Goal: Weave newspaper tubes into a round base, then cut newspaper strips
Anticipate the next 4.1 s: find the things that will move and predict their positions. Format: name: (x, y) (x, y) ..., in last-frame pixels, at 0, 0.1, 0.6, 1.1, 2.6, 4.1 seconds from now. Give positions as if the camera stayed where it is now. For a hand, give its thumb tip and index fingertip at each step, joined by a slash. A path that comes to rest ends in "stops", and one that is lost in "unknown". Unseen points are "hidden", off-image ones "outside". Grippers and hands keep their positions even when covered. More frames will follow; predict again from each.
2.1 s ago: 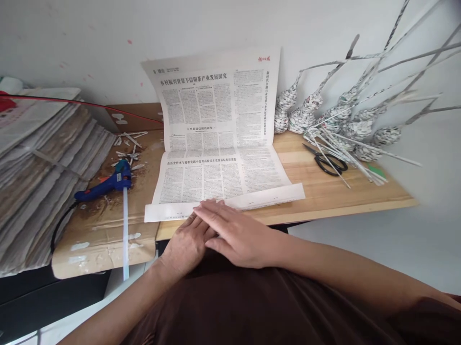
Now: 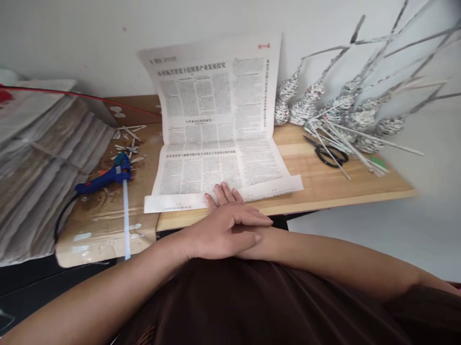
left hand: (260, 243)/(279, 225) (266, 248)/(279, 225) (270, 247)/(281, 226) (332, 270)/(336, 225) (279, 258)/(284, 205) (217, 224)/(231, 203)
right hand: (211, 214)/(204, 197) (210, 217)/(204, 198) (209, 219)/(206, 199) (213, 224)/(202, 200) (208, 220)/(203, 200) (232, 239)/(234, 197)

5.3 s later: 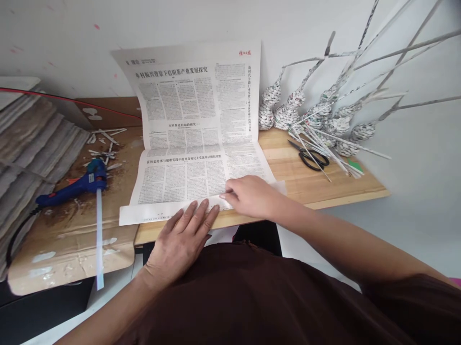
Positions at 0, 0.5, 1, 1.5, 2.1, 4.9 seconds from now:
newspaper sheet: (201, 143) (201, 143) (201, 143) (201, 143) (201, 143) (211, 143)
left hand: (205, 230)/(221, 208) (204, 230)/(221, 209) (205, 229)/(224, 209) (206, 230)/(226, 209) (207, 235)/(210, 207) (147, 228)/(190, 204)
right hand: (223, 194)/(229, 196) (220, 196)/(226, 190) (259, 186)/(260, 180) (278, 183)/(276, 172) (243, 226)/(242, 194) unknown

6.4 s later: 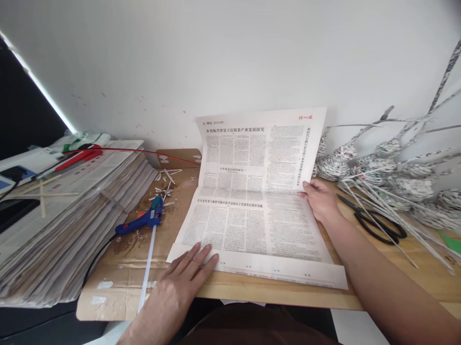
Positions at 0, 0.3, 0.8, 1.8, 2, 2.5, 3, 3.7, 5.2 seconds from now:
newspaper sheet: (252, 190) (252, 190) (253, 189) (254, 188) (255, 187) (257, 181) (255, 186) stops
black scissors: (375, 220) (375, 220) (375, 220) (375, 220) (375, 220) (375, 220) (375, 220) (375, 220) (366, 217)
left hand: (183, 277)/(218, 258) (180, 279)/(214, 259) (183, 262)/(186, 243) (186, 249)/(177, 231) (187, 250)/(181, 236) (186, 229)/(178, 215) (184, 221)/(173, 207) (232, 235)/(240, 235) (253, 237)/(264, 233)
right hand: (299, 181)/(302, 183) (299, 181)/(302, 183) (299, 180)/(303, 183) (303, 178)/(307, 182) (304, 178)/(308, 182) (307, 177)/(312, 181) (276, 232)/(266, 220) (274, 266)/(257, 248) (380, 229)/(369, 218)

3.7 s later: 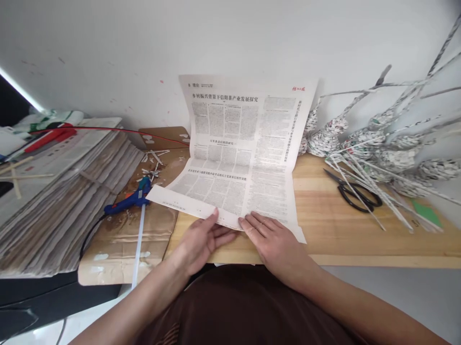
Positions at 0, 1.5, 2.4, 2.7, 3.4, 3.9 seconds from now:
black scissors: (356, 193) (349, 189) (356, 263) (339, 251) (331, 251) (330, 251)
left hand: (218, 210)/(226, 210) (237, 210)/(249, 207) (236, 210)/(248, 207) (235, 211)/(247, 207) stops
right hand: (257, 234)/(242, 220) (359, 199)/(351, 190) (337, 267)/(350, 276) (324, 262)/(337, 268) (316, 262)/(330, 262) (317, 263)/(335, 262)

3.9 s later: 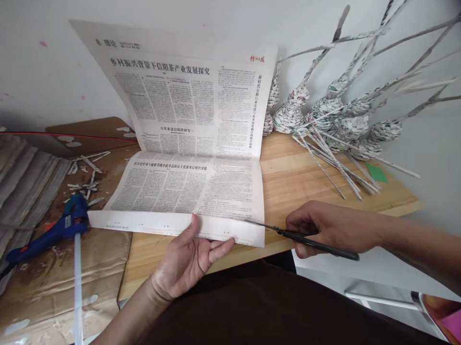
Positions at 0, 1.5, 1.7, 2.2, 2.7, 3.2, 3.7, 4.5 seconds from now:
black scissors: (304, 240) (269, 231) (269, 229) (267, 229) (256, 230) (271, 234) (273, 233) (241, 231)
left hand: (201, 217)/(219, 206) (203, 216)/(227, 212) (203, 215)/(228, 214) (204, 216)/(228, 213) (203, 214)/(229, 215) (195, 215)/(209, 205) stops
right hand: (292, 255)/(309, 245) (267, 251)/(285, 241) (269, 248)/(287, 240) (268, 250)/(285, 241) (261, 250)/(280, 242) (278, 256)/(290, 246) (274, 250)/(297, 246) (247, 246)/(273, 245)

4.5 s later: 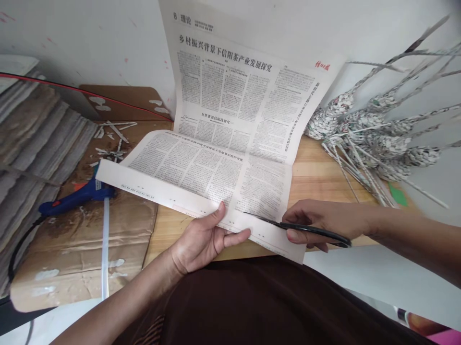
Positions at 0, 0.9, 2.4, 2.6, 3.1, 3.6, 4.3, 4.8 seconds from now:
newspaper sheet: (233, 148) (233, 149) (235, 150) (236, 151) (237, 153) stops
black scissors: (299, 228) (293, 232) (285, 228) (297, 230) (287, 229) (285, 232) (277, 230) (270, 229)
left hand: (227, 205)/(239, 197) (223, 203)/(239, 198) (221, 203)/(236, 201) (206, 201)/(212, 193) (204, 203)/(209, 193) (208, 205)/(213, 198) stops
right hand: (287, 242)/(302, 245) (281, 242)/(298, 248) (275, 245)/(294, 236) (281, 243)/(301, 236) (270, 242)/(291, 238) (268, 245)/(286, 239) (262, 247)/(281, 241) (250, 243)/(272, 236)

